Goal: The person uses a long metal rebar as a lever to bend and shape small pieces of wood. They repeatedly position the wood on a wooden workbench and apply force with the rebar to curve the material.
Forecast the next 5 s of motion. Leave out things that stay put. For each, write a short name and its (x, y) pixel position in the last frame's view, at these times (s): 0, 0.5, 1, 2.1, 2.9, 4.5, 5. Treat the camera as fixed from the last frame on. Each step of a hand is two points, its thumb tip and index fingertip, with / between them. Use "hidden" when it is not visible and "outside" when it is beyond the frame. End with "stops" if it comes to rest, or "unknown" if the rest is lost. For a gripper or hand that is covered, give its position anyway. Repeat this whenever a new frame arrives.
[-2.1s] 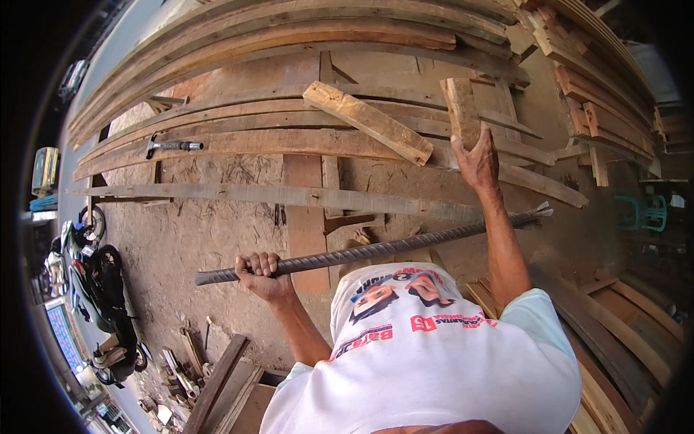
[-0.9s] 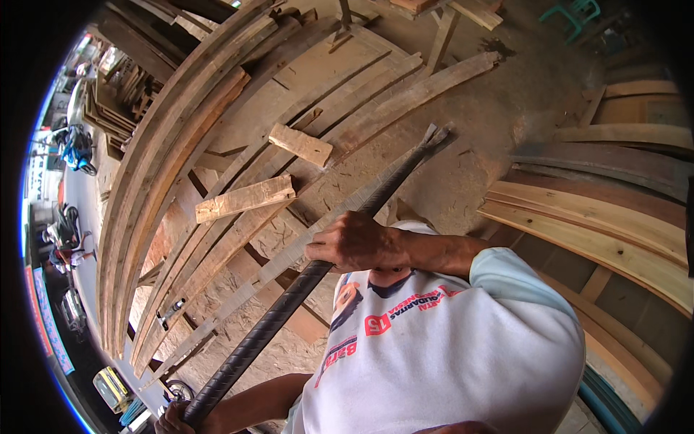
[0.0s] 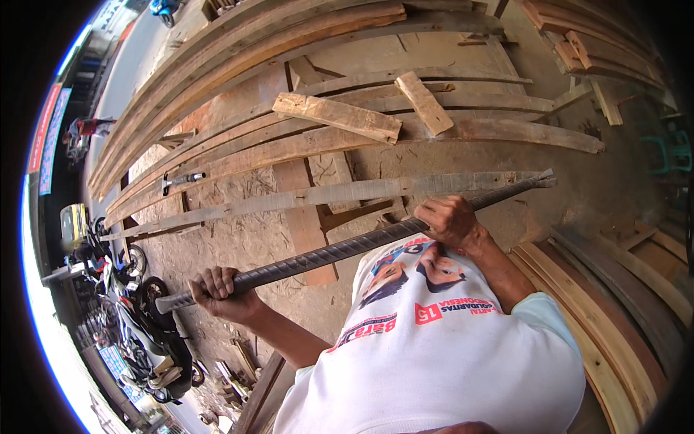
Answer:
ribbed steel rebar crowbar: (347, 248) (313, 223) (302, 202) (317, 201) (387, 167) hidden (362, 183)
short wooden block: (424, 103) (424, 103) (424, 103) (422, 93) (511, 236) (522, 175) (524, 178)
left hand: (191, 281)/(209, 292) (208, 236)/(224, 245) (212, 204)/(224, 214) (308, 187)/(325, 195) (285, 150)/(309, 172) unknown
right hand: (424, 219)/(422, 215) (414, 202)/(420, 197) (397, 173)/(415, 160) (414, 108)/(421, 86) (518, 254)/(524, 234) (517, 188)/(534, 193) (516, 190)/(537, 194)

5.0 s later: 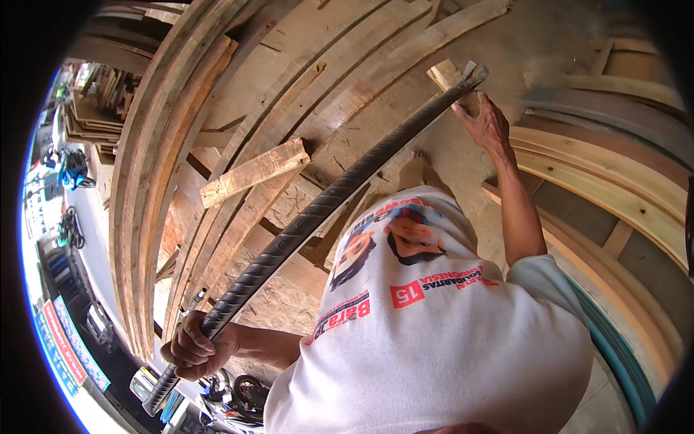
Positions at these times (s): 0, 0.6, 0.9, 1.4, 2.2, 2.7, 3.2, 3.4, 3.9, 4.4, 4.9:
ribbed steel rebar crowbar: (298, 230) (310, 260) (316, 242) (340, 273) (333, 323) (327, 336) (347, 328) (347, 315) (294, 374) (301, 390) (251, 358)
short wooden block: (455, 87) (457, 87) (459, 85) (450, 67) (225, 240) (206, 250) (360, 225) (347, 232) (307, 340) (290, 394) (294, 361)
left hand: (175, 374)/(187, 365) (186, 389)/(206, 382) (202, 345)/(220, 344) (266, 348)/(281, 351) (302, 356)/(312, 357) (303, 364)/(314, 362) (320, 363)/(331, 362) (317, 353)/(326, 353) (271, 390)/(278, 386) (265, 387)/(279, 390) (222, 394)/(233, 394)
right hand: (454, 107)/(478, 94) (458, 111)/(476, 85) (457, 107)/(479, 81) (456, 87)/(458, 46) (228, 248)/(223, 217) (210, 253)/(219, 238) (365, 218)/(367, 204) (361, 235)/(359, 207) (322, 345)/(315, 311) (316, 400)/(299, 364) (305, 363)/(302, 337)

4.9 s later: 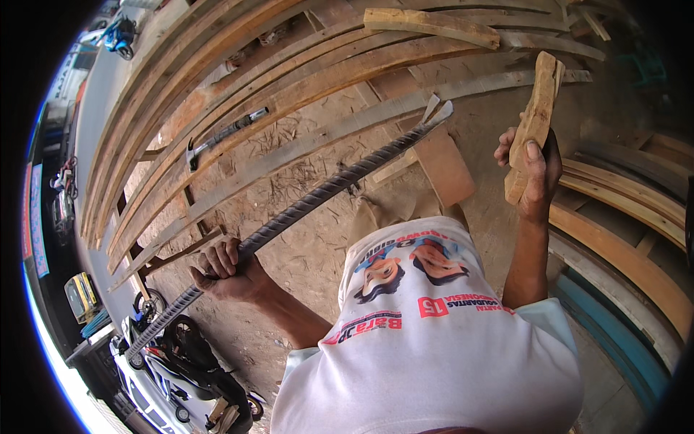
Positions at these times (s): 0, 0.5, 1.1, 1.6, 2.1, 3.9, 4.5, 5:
ribbed steel rebar crowbar: (291, 215) (246, 178) (244, 95) outside (274, 56) hidden (120, 160) (214, 147)
short wooden block: (534, 125) (484, 125) (421, 163) (400, 111) (402, 109) (415, 99) (420, 99) (420, 95)
left hand: (187, 267)/(212, 274) (151, 205)/(180, 216) (158, 84)/(185, 113) unknown
right hand: (534, 143)/(524, 119) (478, 140)/(486, 125) (421, 191)/(446, 165) (392, 133)/(422, 116) (393, 129)/(424, 120) (407, 117)/(442, 118) (413, 119)/(445, 117) (407, 114)/(451, 112)

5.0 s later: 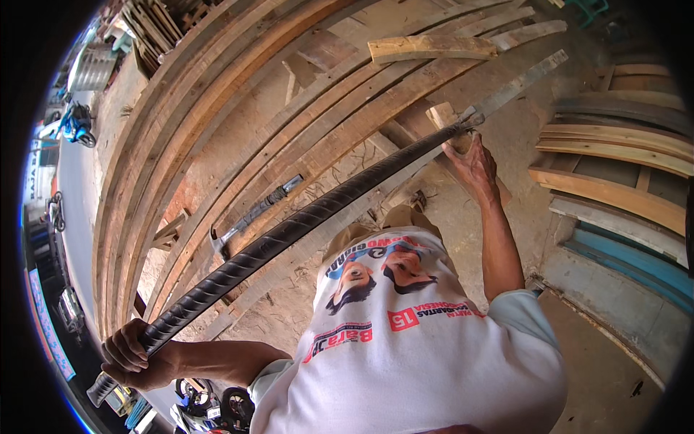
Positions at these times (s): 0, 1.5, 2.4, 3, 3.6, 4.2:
ribbed steel rebar crowbar: (276, 239) (323, 316) (276, 337) (229, 250) (574, 221) (614, 214)
short wooden block: (450, 128) (371, 170) (278, 167) (286, 160) (293, 154) (300, 151)
left hand: (106, 367)/(130, 372) (227, 408)/(241, 409) (215, 385)/(228, 386) (104, 365)/(94, 294) (341, 145)/(307, 132) (341, 153)/(309, 140)
right hand: (446, 150)/(478, 137) (386, 166)/(387, 161) (290, 169)/(296, 130) (224, 277)/(211, 242) (667, 316)/(672, 214) (677, 244)/(658, 169)

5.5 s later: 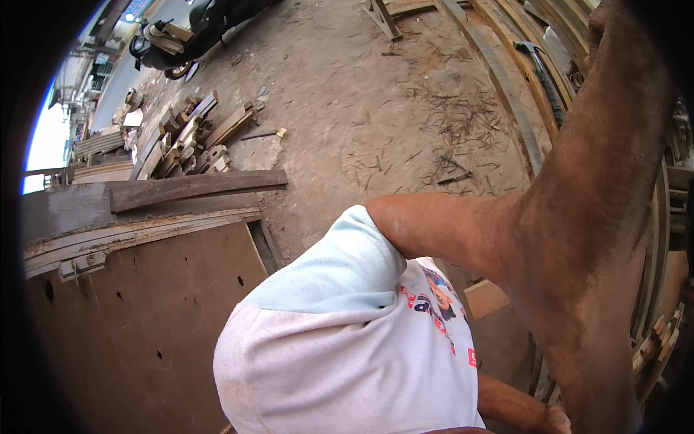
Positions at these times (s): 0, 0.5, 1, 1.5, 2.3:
ribbed steel rebar crowbar: hidden hidden (572, 391) (581, 411) (605, 360)
left hand: (589, 347)/(679, 185) (555, 413)/(660, 334) (510, 226)/(502, 195) (545, 202)/(545, 171) (581, 169)/(586, 137)

